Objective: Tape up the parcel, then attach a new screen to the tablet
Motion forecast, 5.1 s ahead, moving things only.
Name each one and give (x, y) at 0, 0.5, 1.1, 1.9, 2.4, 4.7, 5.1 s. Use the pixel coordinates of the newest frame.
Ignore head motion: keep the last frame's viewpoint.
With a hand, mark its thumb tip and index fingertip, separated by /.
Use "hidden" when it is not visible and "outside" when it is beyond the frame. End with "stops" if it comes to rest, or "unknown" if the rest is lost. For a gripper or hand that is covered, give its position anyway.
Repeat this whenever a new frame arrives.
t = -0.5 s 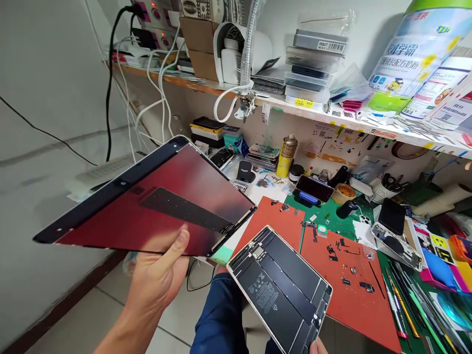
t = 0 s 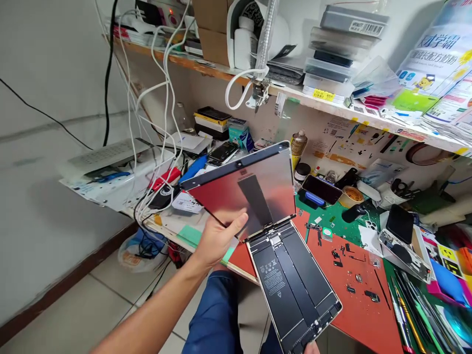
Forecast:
white-bezel tablet screen: (247, 194) (285, 208) (290, 214) (298, 224) (299, 223) (313, 261) (314, 263)
left hand: (247, 217)/(247, 214) (266, 225)/(269, 225) (270, 233)/(276, 232) (275, 239)/(286, 230) (276, 240)/(285, 228) (286, 269)/(301, 256) (288, 272)/(302, 258)

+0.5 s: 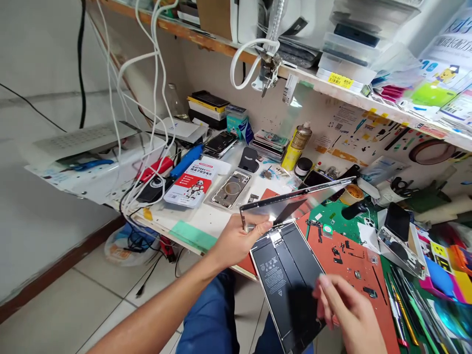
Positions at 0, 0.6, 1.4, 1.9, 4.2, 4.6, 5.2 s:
white-bezel tablet screen: (291, 205) (296, 212) (304, 222) (306, 221) (320, 262) (322, 264) (326, 257)
left hand: (271, 223)/(273, 223) (275, 231)/(280, 230) (279, 238)/(292, 228) (281, 238)/(291, 226) (290, 269)/(309, 257) (294, 272)/(310, 259) (291, 265)/(309, 256)

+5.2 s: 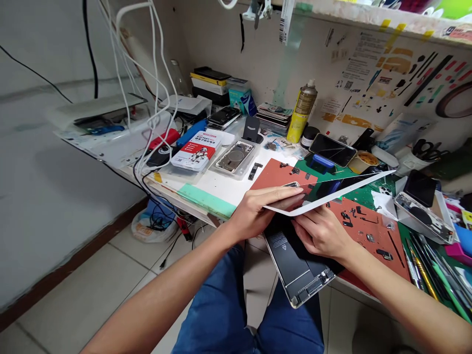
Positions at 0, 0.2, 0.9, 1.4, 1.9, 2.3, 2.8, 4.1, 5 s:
white-bezel tablet screen: (327, 193) (326, 193) (327, 208) (331, 210) (334, 206) (332, 215) (327, 221) (314, 208) (311, 213)
left hand: (289, 206)/(308, 193) (289, 206)/(308, 192) (289, 215)/(308, 202) (289, 215)/(309, 204) (289, 213)/(309, 204) (289, 216)/(307, 207) (288, 219)/(306, 211) (286, 210)/(309, 208) (283, 213)/(307, 212)
right hand: (296, 222)/(292, 223) (295, 221)/(291, 222) (294, 222)/(283, 214) (291, 220)/(284, 215) (287, 223)/(278, 210) (289, 223)/(283, 214) (291, 222)/(284, 207) (291, 221)/(279, 204) unknown

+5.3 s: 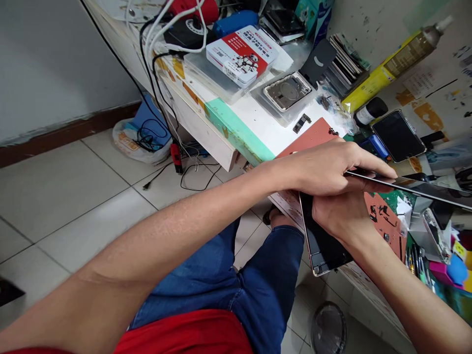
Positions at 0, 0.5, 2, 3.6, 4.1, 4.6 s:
white-bezel tablet screen: (420, 190) (419, 184) (414, 179) hidden (402, 194) hidden
left hand: (377, 184)/(399, 194) (379, 183)/(399, 188) (381, 176)/(403, 185) unknown
right hand: (318, 186)/(310, 158) (331, 187)/(329, 162) (334, 193)/(337, 178) (328, 195)/(325, 175) (327, 194)/(321, 179) (329, 196)/(326, 180)

